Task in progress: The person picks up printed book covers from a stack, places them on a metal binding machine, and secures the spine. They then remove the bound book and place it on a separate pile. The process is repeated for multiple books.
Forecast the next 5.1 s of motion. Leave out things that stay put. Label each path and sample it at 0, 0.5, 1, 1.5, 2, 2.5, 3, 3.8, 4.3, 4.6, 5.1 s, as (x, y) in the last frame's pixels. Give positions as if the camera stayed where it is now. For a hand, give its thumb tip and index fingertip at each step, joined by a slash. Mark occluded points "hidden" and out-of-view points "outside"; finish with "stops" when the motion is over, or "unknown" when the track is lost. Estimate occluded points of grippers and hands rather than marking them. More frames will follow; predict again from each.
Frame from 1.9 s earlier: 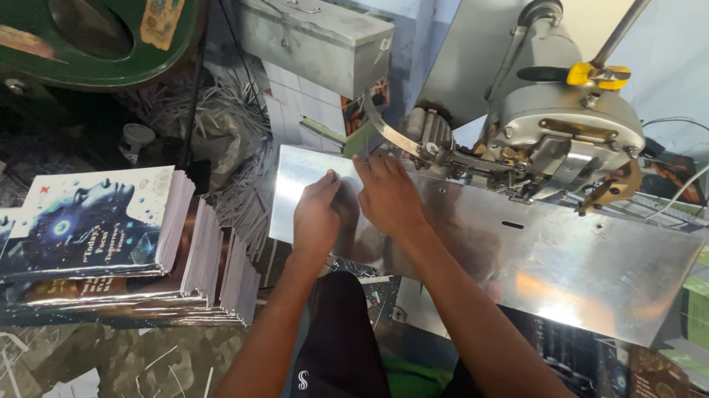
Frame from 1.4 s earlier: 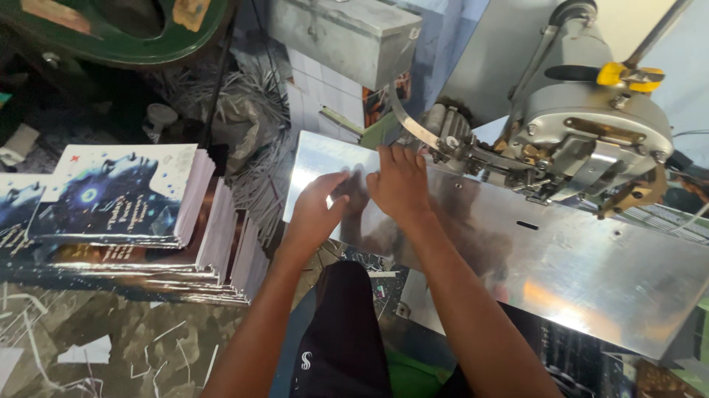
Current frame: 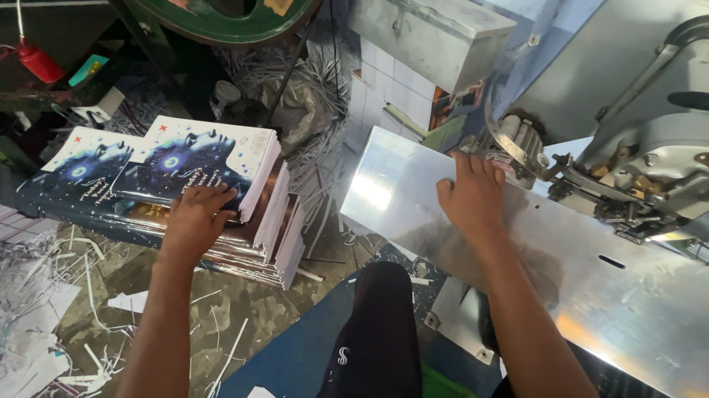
blue and white notebook with face cover: (197, 165) (207, 179) (235, 204) (256, 209) (312, 202) (338, 198) (352, 182) (323, 171) (352, 156) (389, 168) (412, 183)
left hand: (232, 213)/(233, 191) (251, 226)/(253, 205) (284, 249)/(283, 229) (246, 203)/(232, 185) (253, 168)/(251, 142) (270, 153)/(268, 137) (282, 205)/(286, 185) (256, 196)/(259, 176) (268, 127)/(276, 138) (287, 82)/(316, 108) (355, 121)/(359, 116)
right hand: (449, 181)/(455, 154) (394, 199)/(400, 165) (295, 219)/(287, 225) (319, 233)/(314, 217) (379, 234)/(369, 217) (408, 235)/(397, 215) (421, 224)/(412, 203) (408, 241)/(397, 226) (413, 233)/(406, 215) (455, 206)/(447, 191) (484, 186)/(476, 179)

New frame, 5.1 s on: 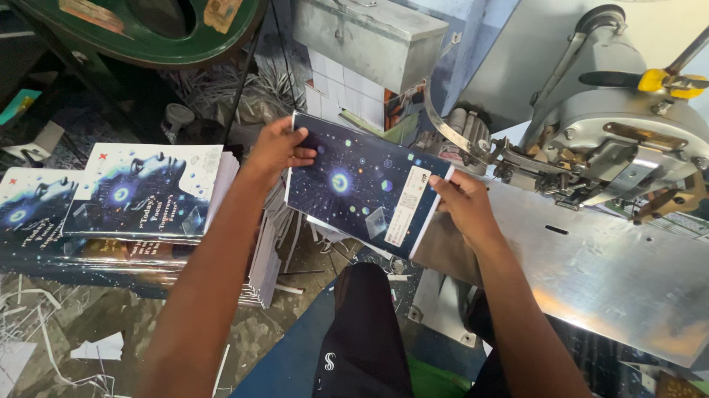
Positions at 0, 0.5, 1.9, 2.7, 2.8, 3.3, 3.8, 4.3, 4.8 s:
blue and white notebook with face cover: (366, 186) (375, 196) (414, 215) (472, 238) (475, 240) (488, 242) (490, 243) (491, 245) (527, 256)
left hand: (305, 131)/(310, 126) (322, 142)/(317, 141) (365, 155)/(352, 166) (419, 176)/(402, 184) (423, 177)/(405, 185) (433, 180)/(415, 189) (437, 183)/(418, 192) (437, 185)/(417, 196) (471, 195)/(450, 206)
right hand: (434, 181)/(427, 175) (446, 174)/(444, 188) (498, 191)/(505, 215) (565, 215)/(577, 236) (569, 217)/(581, 235) (579, 225)/(601, 210) (584, 232)/(593, 211) (587, 235)/(594, 212) (629, 244)/(642, 230)

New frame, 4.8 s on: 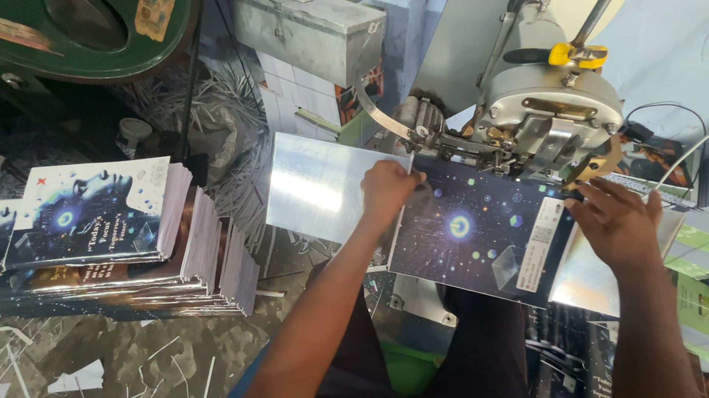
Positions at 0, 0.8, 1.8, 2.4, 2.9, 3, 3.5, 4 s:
blue and white notebook with face cover: (481, 229) (502, 236) (569, 251) (575, 254) (569, 254) (574, 255) (620, 259) (687, 268)
left hand: (423, 176)/(405, 189) (441, 181)/(421, 194) (499, 195)/(479, 206) (505, 199)/(485, 210) (511, 201)/(480, 220) (516, 205)/(482, 223) (603, 259)/(573, 255) outside/(668, 307)
right hand: (571, 207)/(582, 192) (593, 213)/(604, 198) (532, 205)/(545, 181) (539, 209)/(549, 184) (582, 236)/(587, 191) (591, 239)/(589, 188) (652, 250)/(664, 201) outside

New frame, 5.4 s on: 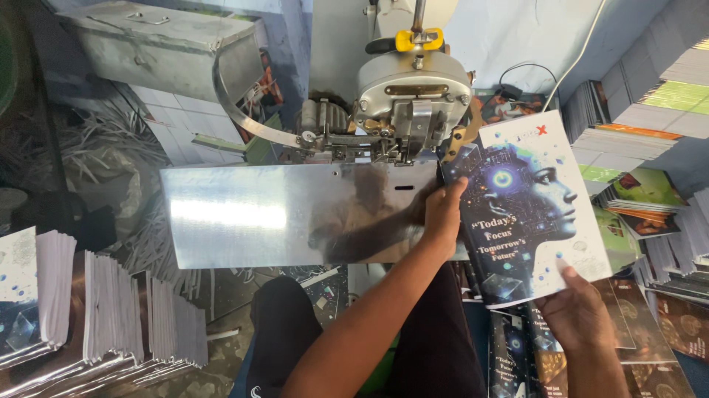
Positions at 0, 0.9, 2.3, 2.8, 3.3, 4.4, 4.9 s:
blue and white notebook with face cover: (530, 210) (533, 188) (564, 212) (668, 251) (670, 317) (571, 316) (571, 316)
left hand: (462, 182)/(471, 191) (487, 197)/(488, 194) (484, 163)/(481, 195) (471, 194)/(471, 210) (460, 203)/(461, 218) (392, 208)/(392, 207) (260, 224)/(246, 214)
right hand: (567, 269)/(560, 246) (568, 248)/(571, 222) (579, 283)/(579, 263) (661, 321)/(671, 303) (666, 353)/(670, 344) (655, 288)/(665, 290) (514, 227)/(517, 211)

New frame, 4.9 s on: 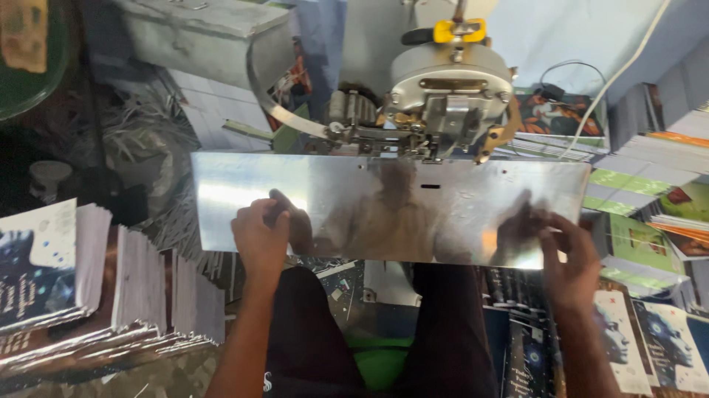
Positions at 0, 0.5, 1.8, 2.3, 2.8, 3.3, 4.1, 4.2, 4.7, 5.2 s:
blue and white notebook with face cover: (33, 265) (33, 265) outside outside outside outside (21, 291) (35, 288) (88, 270) (100, 258)
left hand: (285, 213)/(272, 202) (235, 220)/(228, 202) (44, 314)/(36, 288) (74, 307)/(63, 275) (73, 300)/(69, 276) (121, 312)/(114, 289) (77, 296)/(40, 277) (57, 283)/(3, 262) (70, 259)/(62, 226) (67, 247)/(37, 215)
right hand: (545, 235)/(550, 219) (386, 207)/(381, 186) (259, 185)/(261, 150) (259, 186)/(261, 150) (258, 181)/(256, 143) (155, 272)/(157, 242) (175, 279)/(168, 261) (185, 277)/(178, 258) (229, 257)/(219, 243) (242, 248)/(232, 231)

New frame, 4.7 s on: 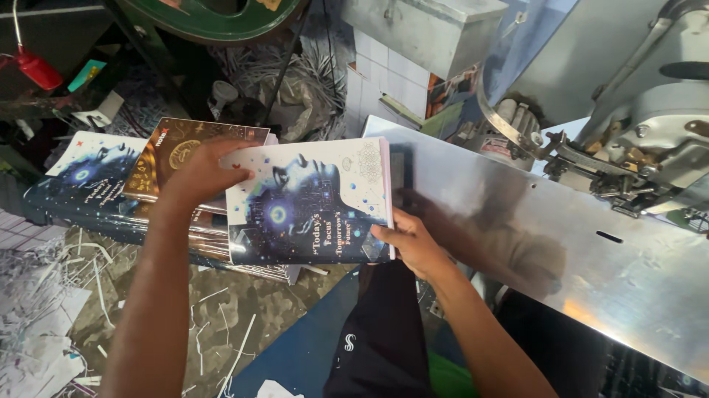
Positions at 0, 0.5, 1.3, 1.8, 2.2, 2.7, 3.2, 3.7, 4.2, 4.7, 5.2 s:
blue and white notebook with face cover: (310, 202) (323, 196) (328, 184) (295, 164) (302, 174) (348, 149) (396, 166) (414, 180) (414, 186) (422, 190) (458, 206)
left hand: (252, 176)/(256, 145) (257, 165)/(244, 129) (270, 213)/(271, 192) (240, 206)/(239, 185) (223, 183)/(228, 176) (237, 97)/(275, 123) (333, 109)/(336, 103) (366, 123)/(360, 125) (365, 126)/(354, 132) (376, 131)/(361, 138) (410, 144)/(391, 151)
right hand: (374, 229)/(365, 211) (390, 226)/(382, 205) (410, 215)/(401, 191) (398, 240)/(396, 210) (392, 254)/(384, 245) (421, 212)/(419, 205) (476, 180)/(471, 171) (494, 169)/(490, 181) (487, 178)/(487, 198) (505, 180)/(504, 200) (551, 199)/(549, 214)

